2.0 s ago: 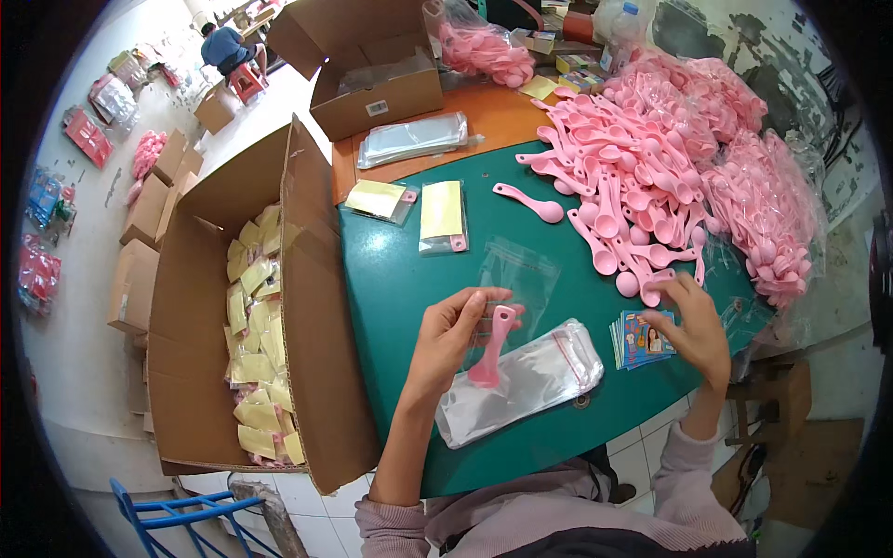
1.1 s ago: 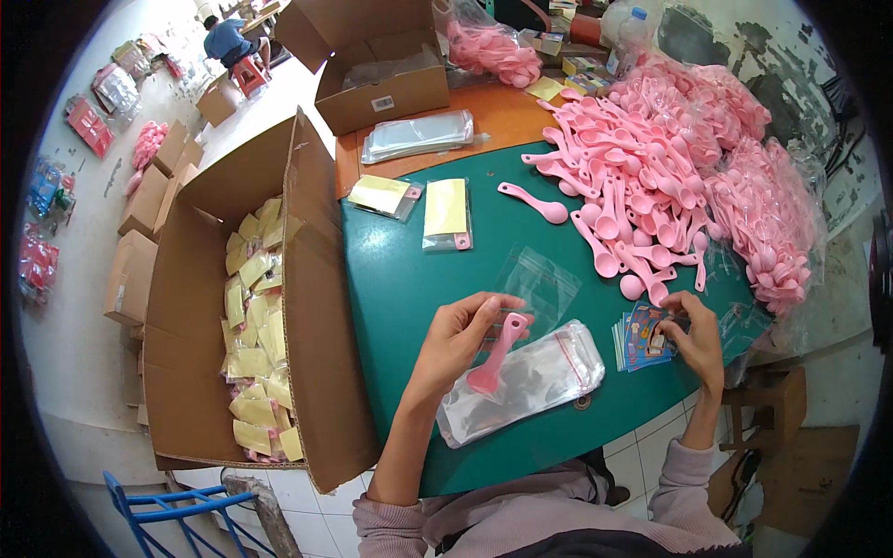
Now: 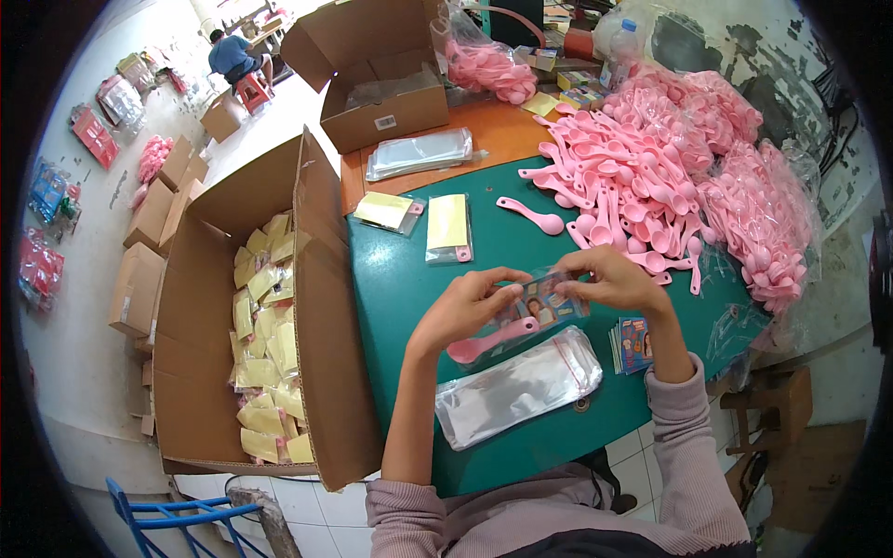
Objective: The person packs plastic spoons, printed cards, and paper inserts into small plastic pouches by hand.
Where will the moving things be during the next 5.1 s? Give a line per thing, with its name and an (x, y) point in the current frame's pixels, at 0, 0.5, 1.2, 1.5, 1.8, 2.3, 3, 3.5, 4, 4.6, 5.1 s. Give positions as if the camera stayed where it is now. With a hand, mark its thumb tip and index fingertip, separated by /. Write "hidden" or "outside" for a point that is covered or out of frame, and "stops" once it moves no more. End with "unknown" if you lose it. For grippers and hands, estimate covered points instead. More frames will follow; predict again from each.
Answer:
pink plastic spoon: (493, 339) (519, 325) (517, 267) hidden hidden hidden (521, 289) (524, 286) (521, 288) (470, 238) (470, 238)
clear plastic pouch: (519, 319) (537, 308) (519, 274) (508, 292) (502, 279) (502, 282) (505, 285) (506, 278) (504, 280) (452, 234) (452, 234)
printed card with yellow back: (537, 303) (526, 300) (509, 259) (501, 270) (499, 259) (498, 262) (501, 270) (503, 270) (501, 272) (447, 227) (447, 227)
pink plastic spoon: (532, 215) (532, 215) (532, 215) (532, 215) (532, 215) (532, 215) (532, 215) (532, 215) (532, 215) (531, 213) (560, 264)
left hand: (521, 286)/(525, 281) (512, 299)/(499, 287) (500, 298)/(491, 281) (491, 321)/(468, 289) (497, 330)/(481, 294) (491, 327)/(487, 297) (494, 320)/(514, 310) (507, 327)/(501, 316) (495, 313)/(487, 306) (478, 279)/(456, 254) (524, 344)/(517, 339)
right hand: (556, 296)/(550, 287) (542, 292)/(552, 285) (531, 304)/(528, 261) (528, 316)/(504, 291) (521, 303)/(506, 283) (512, 349)/(513, 338) (667, 245)/(674, 214) (535, 314)/(536, 308) (532, 298)/(542, 294) (523, 223)/(523, 195) (566, 249)/(559, 214)

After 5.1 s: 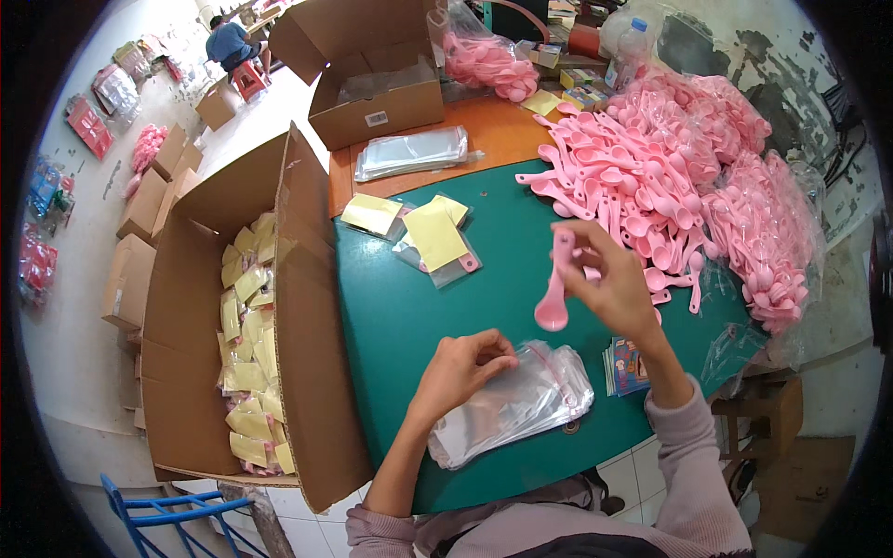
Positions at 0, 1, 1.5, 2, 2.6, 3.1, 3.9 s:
pink plastic spoon: (557, 282) (545, 314) (520, 356) (473, 378) (475, 382) (492, 390) (534, 347)
clear plastic pouch: (513, 384) (490, 348) (504, 364) (497, 345) (501, 353) (518, 375) (550, 331)
printed card with yellow back: (635, 363) (635, 363) (635, 363) (639, 359) (633, 321) (562, 360) (529, 327)
left hand: (514, 360)/(507, 354) (500, 344)/(496, 314) (508, 342)/(527, 349) (484, 321)/(507, 329) (498, 329)/(517, 337) (520, 355)/(531, 349) (491, 348)/(485, 299)
right hand: (563, 265)/(558, 227) (572, 295)/(583, 272) (566, 308)/(560, 295) (648, 377)/(655, 342) (650, 329)/(651, 312) (576, 351)/(569, 329) (563, 325)/(570, 319)

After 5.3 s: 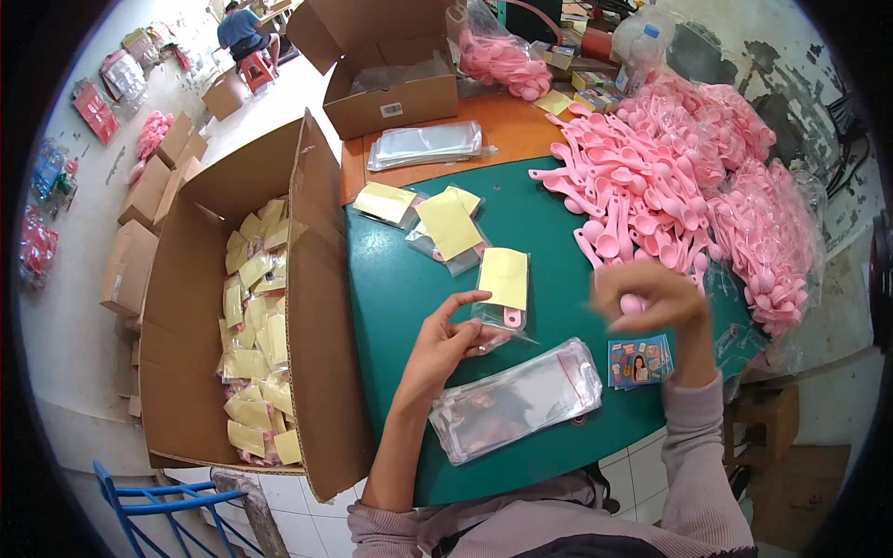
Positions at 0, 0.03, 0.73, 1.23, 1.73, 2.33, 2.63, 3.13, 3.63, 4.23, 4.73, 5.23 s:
pink plastic spoon: (513, 303) (512, 305) (533, 293) (528, 300) (523, 300) (476, 226) (426, 209) stops
clear plastic pouch: (502, 299) (501, 298) (522, 299) (510, 289) (505, 291) (454, 221) (411, 220) stops
printed card with yellow back: (504, 278) (504, 278) (513, 277) (508, 283) (503, 284) (446, 214) (403, 219) stops
pink plastic spoon: hidden hidden hidden hidden hidden hidden hidden hidden (594, 323) (589, 347) (572, 336) (552, 354)
clear plastic pouch: hidden hidden hidden hidden hidden hidden hidden (527, 391) (515, 391) (502, 387) stops
left hand: (484, 320)/(484, 293) (483, 320)/(486, 296) (498, 335)/(505, 321) (503, 331)/(494, 330) (498, 330)/(490, 320) (458, 274)/(434, 229) (522, 332)/(516, 308) (534, 364)/(527, 351) (532, 353)/(525, 344) (515, 358)/(520, 336) (525, 359)/(527, 335) (530, 358)/(535, 327)
right hand: (614, 330)/(612, 314) (642, 308)/(639, 291) (547, 324)/(553, 312) (539, 311)/(543, 314) (535, 306)/(536, 292) (701, 282)/(712, 285) (765, 177)/(757, 158) (631, 265)/(635, 245) (612, 303)/(623, 280) (599, 326)/(608, 303) (593, 317)/(610, 295) (569, 330)/(586, 302)

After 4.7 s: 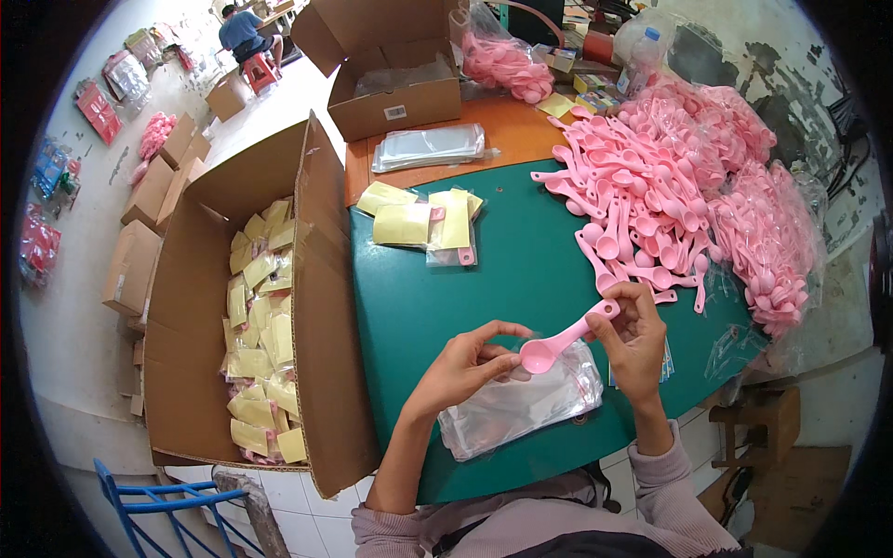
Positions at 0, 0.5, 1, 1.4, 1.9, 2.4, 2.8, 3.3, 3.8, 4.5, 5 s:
pink plastic spoon: (568, 336) (549, 353) (493, 383) (484, 385) (491, 390) (516, 400) (536, 349) (526, 315) (519, 327) (521, 336) (522, 342)
clear plastic pouch: (502, 386) (506, 383) (512, 366) (511, 348) (515, 365) (540, 384) (555, 334) (515, 316) (501, 325) (503, 335) (503, 339)
printed card with yellow back: (638, 361) (638, 361) (638, 361) (636, 359) (597, 325) (559, 369) (535, 331) (503, 296) (496, 309) (497, 320) (496, 323)
left hand: (522, 359)/(525, 336) (527, 358)/(532, 328) (519, 339)/(532, 355) (497, 322)/(518, 336) (515, 336)/(528, 347) (545, 362)/(549, 343) (501, 363)/(492, 301) (500, 327)/(482, 296) (479, 385)/(462, 348) (506, 389)/(489, 343) (497, 383)/(491, 354)
right hand: (589, 317)/(605, 295) (565, 330)/(581, 303) (572, 388)/(538, 359) (653, 366)/(654, 338) (630, 315)/(628, 294) (560, 367)/(554, 346) (568, 333)/(578, 324) (538, 363)/(529, 331) (516, 407)/(513, 387) (522, 402)/(524, 388) (592, 389)/(595, 373)

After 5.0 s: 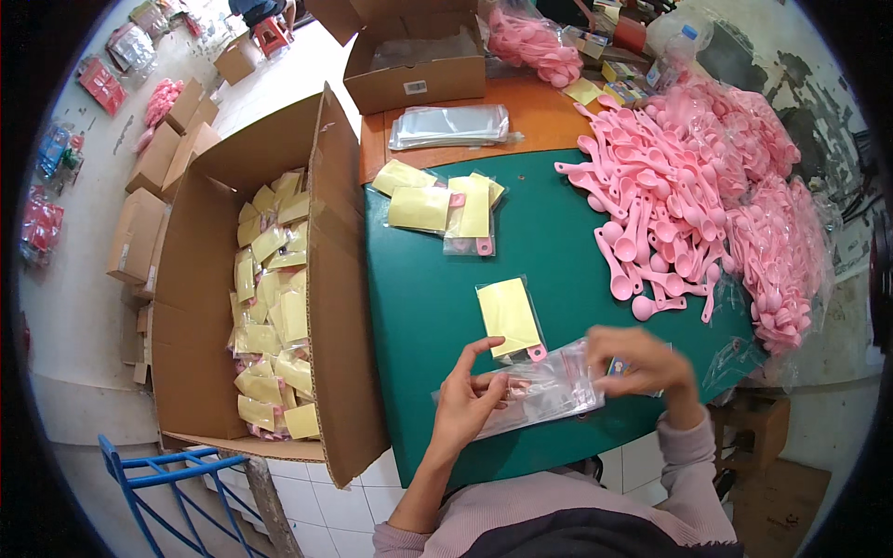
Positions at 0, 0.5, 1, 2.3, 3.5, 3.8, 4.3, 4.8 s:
pink plastic spoon: (532, 336) (526, 330) (529, 346) (526, 351) (454, 189) stops
clear plastic pouch: (513, 332) (507, 329) (507, 331) (507, 336) (440, 183) stops
printed card with yellow back: (508, 317) (501, 312) (505, 325) (505, 328) (437, 177) stops
pink plastic spoon: (611, 265) (611, 265) (611, 265) (611, 265) (597, 356) (596, 338) (577, 342) (559, 361)
left hand: (504, 376)/(500, 346) (499, 375)/(510, 363) (499, 375)/(493, 369) (491, 367)/(485, 332) (520, 366)/(516, 354) (519, 356)/(507, 338) (521, 365)/(514, 336) (531, 370)/(532, 320)
right hand: (596, 392)/(600, 376) (549, 381)/(554, 337) (540, 368)/(543, 364) (536, 360)/(533, 327) (619, 333)/(617, 321) (629, 323)/(632, 310) (624, 327)/(629, 314) (596, 336)/(604, 320)

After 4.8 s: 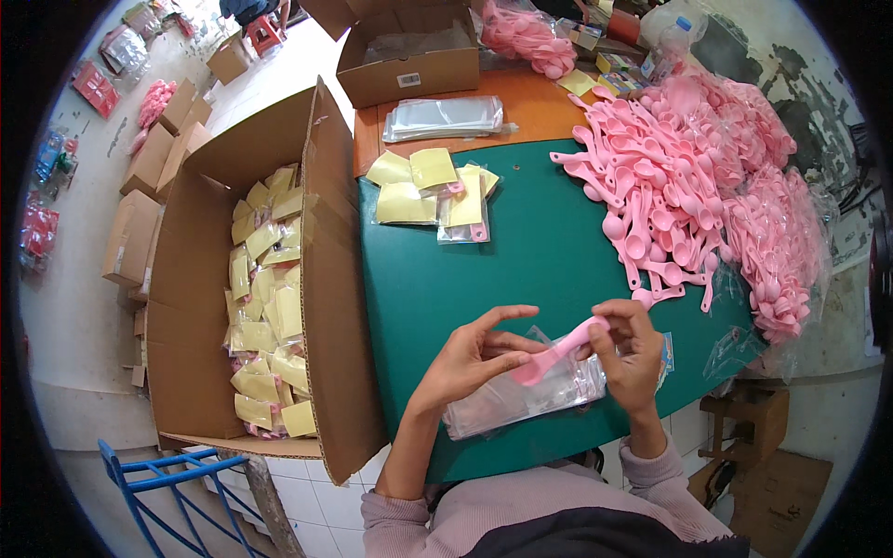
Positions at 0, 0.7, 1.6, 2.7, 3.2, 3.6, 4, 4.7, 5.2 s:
pink plastic spoon: (560, 350) (488, 381) (515, 397) (550, 356) (538, 320) hidden hidden hidden (550, 347)
clear plastic pouch: (516, 374) (511, 348) (539, 389) (567, 353) (525, 307) (526, 317) (530, 325) (526, 336) (530, 337)
printed card with yellow back: hidden (640, 360) (576, 380) (551, 344) (527, 292) (525, 299) (528, 312) (526, 323) (530, 323)
left hand: (531, 360)/(531, 310) (506, 336)/(527, 347) (539, 374)/(544, 374) (512, 369)/(496, 308) (486, 365)/(477, 335) (503, 390)/(471, 338) (504, 384)/(469, 335) (501, 376)/(492, 339) (485, 371)/(503, 350)
right hand: (596, 325)/(603, 308) (636, 379)/(650, 341) (577, 374)/(574, 349) (582, 351)/(597, 343) (525, 381)/(526, 360) (517, 386)/(521, 369) (526, 406)/(531, 393) stops

